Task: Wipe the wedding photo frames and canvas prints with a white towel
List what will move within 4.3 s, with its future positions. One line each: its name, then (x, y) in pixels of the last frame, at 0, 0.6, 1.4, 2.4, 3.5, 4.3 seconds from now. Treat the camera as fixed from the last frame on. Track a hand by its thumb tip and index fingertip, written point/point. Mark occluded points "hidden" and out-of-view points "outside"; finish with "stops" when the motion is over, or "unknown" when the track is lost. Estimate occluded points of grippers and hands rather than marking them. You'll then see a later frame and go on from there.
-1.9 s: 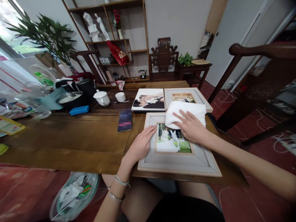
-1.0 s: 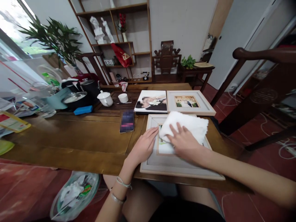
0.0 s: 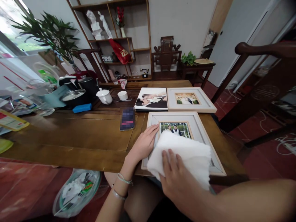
white towel: (180, 158) (191, 113) (188, 117) (201, 136) (190, 152) (191, 149)
right hand: (160, 178)/(161, 166) (194, 124)/(181, 117) (194, 126)/(177, 122) (198, 153)/(183, 147) (197, 170)/(180, 166) (190, 171)/(174, 159)

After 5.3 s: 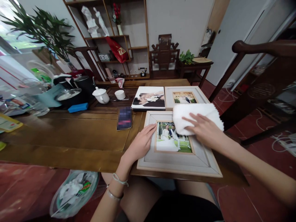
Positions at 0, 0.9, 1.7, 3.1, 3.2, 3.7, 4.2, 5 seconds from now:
white towel: (197, 119) (191, 115) (190, 116) (179, 153) (182, 139) (179, 148) (184, 115) (179, 133)
right hand: (198, 130)/(184, 130) (192, 130)/(178, 125) (190, 132)/(178, 127) (187, 182)/(168, 175) (185, 159)/(170, 154) (181, 168)/(166, 161) (179, 128)/(169, 123) (167, 149)/(163, 141)

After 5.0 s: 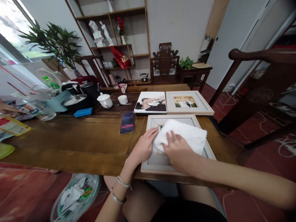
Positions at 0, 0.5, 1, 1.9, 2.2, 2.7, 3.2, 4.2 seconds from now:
white towel: (180, 136) (177, 164) (213, 139) (201, 127) (192, 121) (187, 137) (198, 125) (167, 118)
right hand: (170, 152)/(165, 144) (159, 188)/(159, 178) (208, 155)/(197, 151) (208, 135)/(196, 134) (194, 134)/(180, 131) (190, 149)/(179, 149) (197, 139)/(185, 135) (174, 128)/(162, 127)

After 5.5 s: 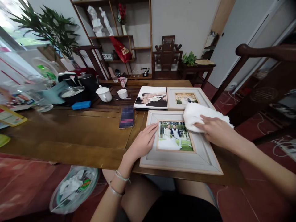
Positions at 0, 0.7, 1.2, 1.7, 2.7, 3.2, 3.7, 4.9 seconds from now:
white towel: (204, 119) (198, 101) (183, 145) (202, 121) (182, 146) (199, 136) (203, 159) (189, 131)
right hand: (209, 130)/(194, 126) (200, 114)/(184, 111) (194, 158)/(177, 161) (199, 133)/(188, 130) (195, 168)/(171, 162) (217, 150)/(201, 153) (211, 181)/(185, 171) (192, 149)/(175, 141)

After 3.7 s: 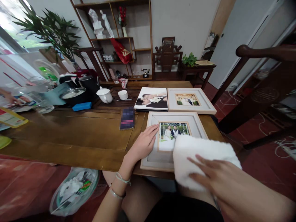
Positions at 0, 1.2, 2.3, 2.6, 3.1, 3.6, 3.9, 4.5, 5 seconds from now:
white towel: (204, 160) (190, 132) (184, 117) (175, 153) (217, 144) (181, 146) (186, 147) (204, 163) (157, 114)
right hand: (213, 184)/(186, 173) (193, 151)/(175, 142) (180, 130)/(168, 123) (161, 174)/(155, 165) (210, 158)/(198, 156) (175, 168)/(165, 159) (195, 165)/(183, 166) (205, 179)/(188, 175) (168, 122)/(152, 120)

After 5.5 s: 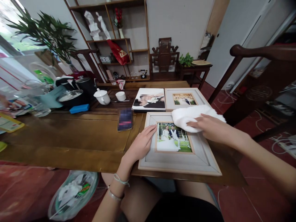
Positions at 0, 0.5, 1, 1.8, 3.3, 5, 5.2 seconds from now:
white towel: (195, 118) (172, 115) (180, 140) (181, 160) (191, 106) hidden (201, 118)
right hand: (205, 127)/(186, 127) (174, 128)/(160, 122) (187, 155)/(167, 152) (194, 180)/(181, 188) (195, 121)/(178, 118) unknown

